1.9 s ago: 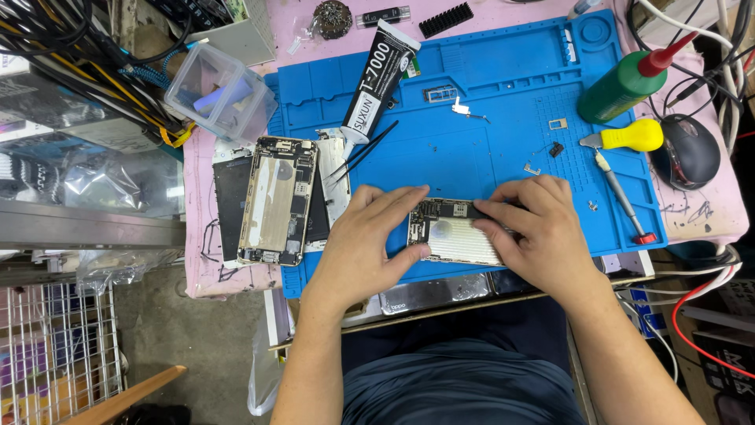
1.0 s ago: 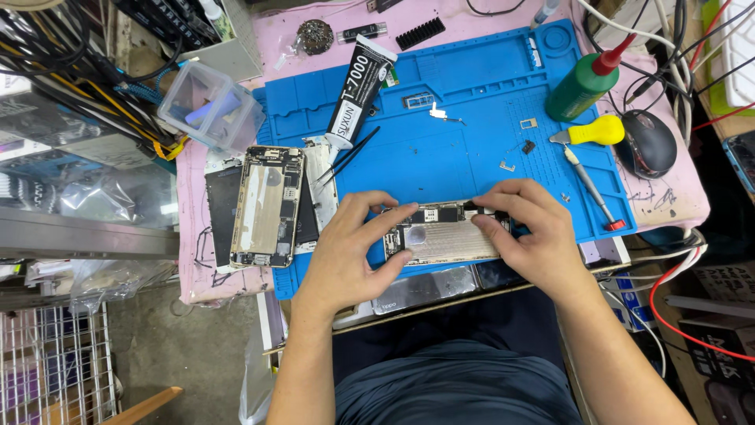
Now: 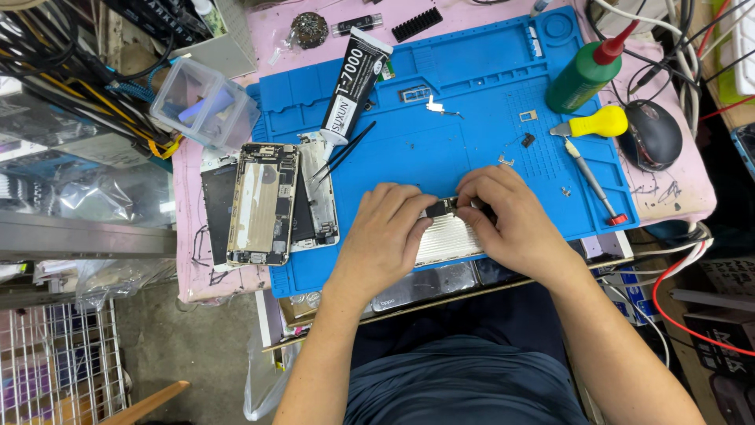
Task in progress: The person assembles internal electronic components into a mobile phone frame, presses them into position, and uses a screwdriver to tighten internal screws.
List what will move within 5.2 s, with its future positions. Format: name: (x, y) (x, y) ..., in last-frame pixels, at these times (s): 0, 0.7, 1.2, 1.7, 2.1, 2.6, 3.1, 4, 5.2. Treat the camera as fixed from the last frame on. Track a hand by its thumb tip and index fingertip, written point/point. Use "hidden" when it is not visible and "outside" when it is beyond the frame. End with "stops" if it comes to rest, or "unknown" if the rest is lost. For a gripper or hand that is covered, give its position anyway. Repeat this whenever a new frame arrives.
left hand: (428, 223)/(433, 199) (430, 224)/(431, 200) (437, 228)/(437, 198) (440, 229)/(441, 197) (439, 230)/(442, 201) (436, 229)/(438, 206) (435, 227)/(434, 206) (450, 214)/(451, 203) (456, 208)/(468, 200)
right hand: (464, 212)/(464, 203) (462, 212)/(461, 200) (476, 199)/(471, 183) (472, 208)/(464, 202) (476, 203)/(464, 201) (471, 223)/(467, 199) (473, 215)/(475, 198) (472, 217)/(471, 191) (492, 201)/(478, 195)

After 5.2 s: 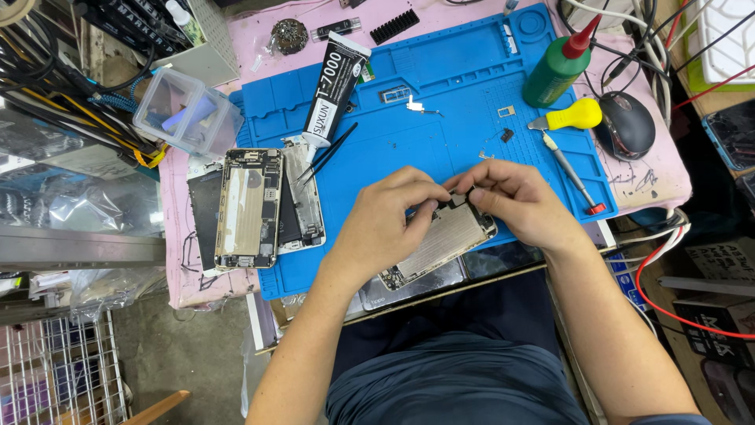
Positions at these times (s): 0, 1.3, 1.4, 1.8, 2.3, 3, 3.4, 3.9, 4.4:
open phone frame with logic board: (436, 240) (445, 233) (447, 233) (445, 234) (445, 236) (443, 236) (433, 224) (415, 219) (404, 224)
left hand: (435, 205)/(446, 197) (441, 220)/(438, 198) (436, 213)/(440, 197) (437, 207)/(436, 200) (439, 206)/(439, 198) (438, 201)/(436, 198) (379, 188)/(381, 175) (376, 284)/(352, 215) (378, 283)/(342, 199)
right hand: (473, 197)/(459, 191) (465, 200)/(461, 182) (465, 200)/(460, 185) (466, 200)/(456, 192) (467, 201)/(456, 193) (463, 199)/(452, 190) (462, 191)/(455, 179) (445, 189)/(437, 179) (401, 250)/(391, 240)

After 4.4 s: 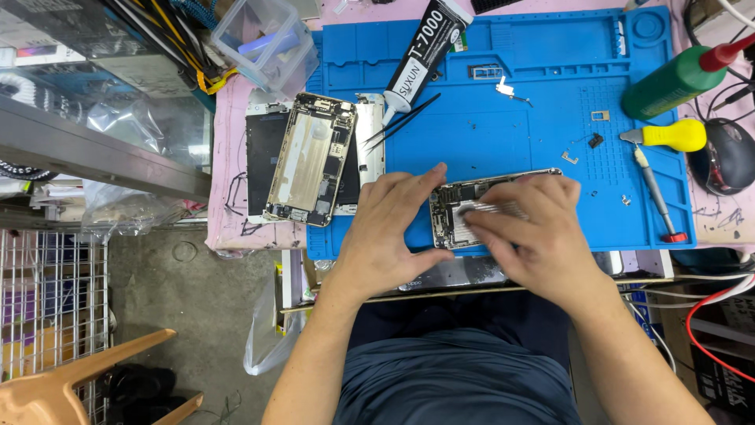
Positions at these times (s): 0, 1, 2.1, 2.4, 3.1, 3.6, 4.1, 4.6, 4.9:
left hand: (448, 264)/(442, 168) (450, 268)/(436, 163) (449, 270)/(431, 161) (450, 270)/(432, 158) (452, 248)/(440, 157) (449, 240)/(453, 203) stops
right hand: (479, 236)/(475, 222) (464, 249)/(458, 230) (456, 238)/(454, 231) (466, 240)/(462, 229) (489, 249)/(481, 227) (490, 241)/(468, 221) (491, 242)/(456, 219) stops

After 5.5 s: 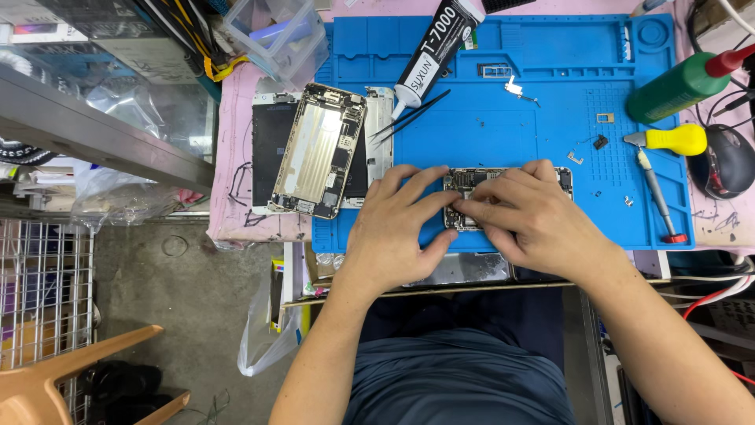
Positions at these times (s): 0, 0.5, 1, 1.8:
left hand: (454, 239)/(454, 196) (455, 239)/(454, 192) (455, 237)/(452, 202) (458, 232)/(455, 212)

